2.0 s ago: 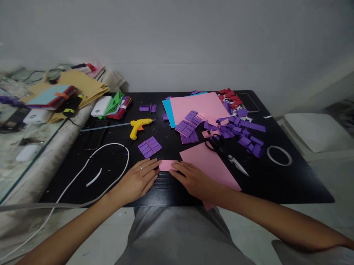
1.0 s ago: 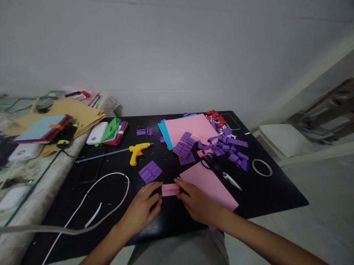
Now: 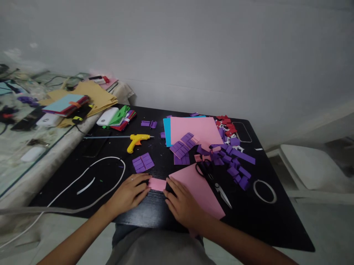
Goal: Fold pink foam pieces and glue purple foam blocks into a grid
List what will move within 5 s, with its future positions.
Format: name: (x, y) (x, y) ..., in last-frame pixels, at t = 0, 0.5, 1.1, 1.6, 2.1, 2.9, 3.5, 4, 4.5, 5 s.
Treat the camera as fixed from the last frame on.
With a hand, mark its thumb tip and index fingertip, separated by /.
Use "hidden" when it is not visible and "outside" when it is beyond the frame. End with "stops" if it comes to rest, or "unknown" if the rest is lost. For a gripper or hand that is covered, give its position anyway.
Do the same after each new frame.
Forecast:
folded pink paper strip: (158, 184) (158, 184) (185, 127) (178, 139) (166, 146) (169, 146) (167, 140) (169, 144) (170, 145) (171, 151)
left hand: (147, 189)/(150, 190) (151, 185)/(152, 175) (172, 156)/(170, 130) (163, 137)/(161, 135) (159, 146)/(165, 135) (157, 141)/(164, 130) (165, 145)/(165, 132) (164, 151)/(173, 134) (165, 142)/(171, 140) (168, 141)/(165, 141)
right hand: (168, 200)/(163, 192) (166, 182)/(162, 180) (204, 118)/(211, 105) (184, 145)/(184, 129) (169, 149)/(173, 139) (176, 146)/(177, 142) (169, 143)/(176, 127) (170, 146)/(171, 128) (171, 144)/(172, 135) (171, 144)/(172, 133)

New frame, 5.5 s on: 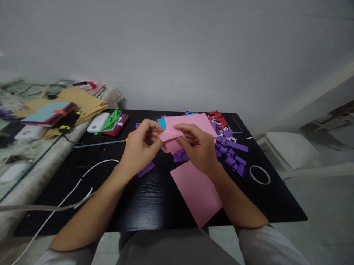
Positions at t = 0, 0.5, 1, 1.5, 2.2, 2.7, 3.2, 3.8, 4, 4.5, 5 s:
folded pink paper strip: (170, 139) (167, 138) (166, 137) (167, 131) (169, 130) (169, 131) (171, 133) (169, 131) (169, 126) stops
left hand: (165, 138)/(162, 132) (162, 134)/(163, 130) (161, 133)/(165, 130) (165, 136)/(161, 131) (170, 136)/(170, 136) (174, 140)/(176, 136) (173, 143)/(181, 135) (174, 144)/(175, 139) (167, 139)/(159, 138) (172, 134)/(162, 123) (175, 135)/(163, 127)
right hand: (177, 136)/(172, 127) (172, 139)/(169, 133) (173, 138)/(172, 130) (174, 134)/(179, 133) (174, 132)/(176, 135) (176, 130)/(179, 133) (179, 130)/(180, 130) (176, 132)/(178, 128) (180, 129)/(179, 125) (179, 128)/(186, 129) (176, 130)/(181, 132)

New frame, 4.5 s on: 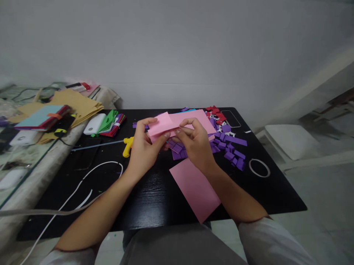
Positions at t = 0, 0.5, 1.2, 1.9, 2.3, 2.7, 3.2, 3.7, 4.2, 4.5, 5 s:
folded pink paper strip: (163, 126) (162, 126) (163, 127) (162, 127) (162, 126) (164, 126) (165, 127) (168, 128) stops
left hand: (168, 132)/(158, 121) (171, 133)/(158, 126) (171, 136)/(160, 127) (170, 133)/(158, 126) (169, 134)/(158, 125) (170, 135)/(158, 126) (170, 135)/(158, 126) (174, 138)/(161, 128) (173, 138)/(161, 128) (171, 137)/(161, 128) (167, 133)/(158, 126)
right hand: (174, 126)/(182, 126) (171, 128)/(177, 129) (170, 130)/(178, 132) (170, 129)/(178, 132) (170, 130)/(178, 132) (171, 129)/(179, 132) (171, 129)/(179, 130) (172, 129)/(181, 123) (174, 129)/(179, 124) (171, 133)/(178, 125) (171, 131)/(177, 126)

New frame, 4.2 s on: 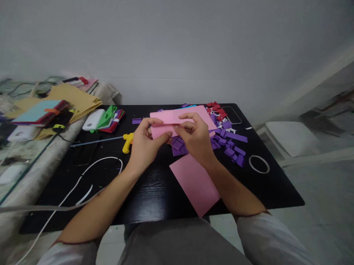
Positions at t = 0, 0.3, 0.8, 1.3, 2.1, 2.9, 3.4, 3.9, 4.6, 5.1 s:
folded pink paper strip: (169, 124) (169, 125) (167, 124) (168, 124) (170, 123) (170, 130) (168, 133) (169, 130) (166, 127) (166, 126)
left hand: (174, 133)/(161, 124) (171, 132)/(161, 123) (167, 128)/(158, 121) (169, 129)/(156, 120) (169, 129)/(159, 120) (162, 129)/(166, 121) (161, 133)/(168, 125) (157, 134)/(161, 134) (151, 129)/(157, 132) (150, 127)/(158, 128)
right hand: (174, 124)/(180, 119) (171, 129)/(179, 120) (171, 127)/(177, 121) (171, 127)/(178, 121) (173, 125)/(180, 120) (170, 133)/(176, 119) (169, 131)/(173, 118) (170, 129)/(174, 118) (171, 129)/(173, 119) (172, 126)/(172, 115)

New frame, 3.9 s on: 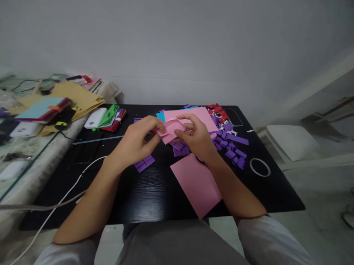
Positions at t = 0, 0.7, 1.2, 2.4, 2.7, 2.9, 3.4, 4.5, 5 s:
folded pink paper strip: (172, 130) (169, 128) (169, 126) (171, 123) (174, 124) (176, 123) (173, 124) (168, 143) (169, 146)
left hand: (159, 134)/(164, 134) (154, 129)/(159, 132) (153, 127)/(161, 128) (155, 128)/(165, 128) (164, 130)/(164, 123) (166, 129)/(154, 113) (163, 125)/(154, 119) (163, 129)/(161, 125) (167, 133)/(167, 131)
right hand: (173, 130)/(177, 119) (174, 129)/(175, 119) (175, 126)/(174, 116) (170, 127)/(173, 115) (170, 127)/(175, 113) (170, 130)/(175, 115) (168, 136)/(173, 115) (177, 144)/(165, 133) (171, 136)/(170, 135)

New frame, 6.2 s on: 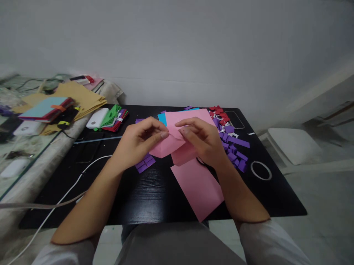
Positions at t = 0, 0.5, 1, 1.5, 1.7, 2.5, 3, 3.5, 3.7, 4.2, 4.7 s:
folded pink paper strip: (174, 145) (174, 149) (175, 150) (175, 150) (174, 151) (172, 151) (167, 159) (163, 159) (162, 161) (162, 165) (161, 172)
left hand: (169, 134)/(167, 133) (162, 139)/(168, 139) (165, 141)/(171, 140) (164, 140)/(172, 138) (163, 141)/(173, 139) (165, 138)/(165, 135) (169, 144)/(164, 140) (170, 151)/(166, 147) (169, 151)/(167, 149) (168, 153)/(166, 147) (168, 158)/(167, 155)
right hand: (182, 128)/(175, 129) (176, 137)/(171, 132) (175, 138)/(171, 133) (175, 138)/(171, 133) (175, 138)/(170, 134) (175, 141)/(172, 134) (175, 161)/(166, 142) (173, 162)/(173, 148) (170, 166)/(173, 149) (169, 172)/(173, 155) (173, 174)/(174, 170)

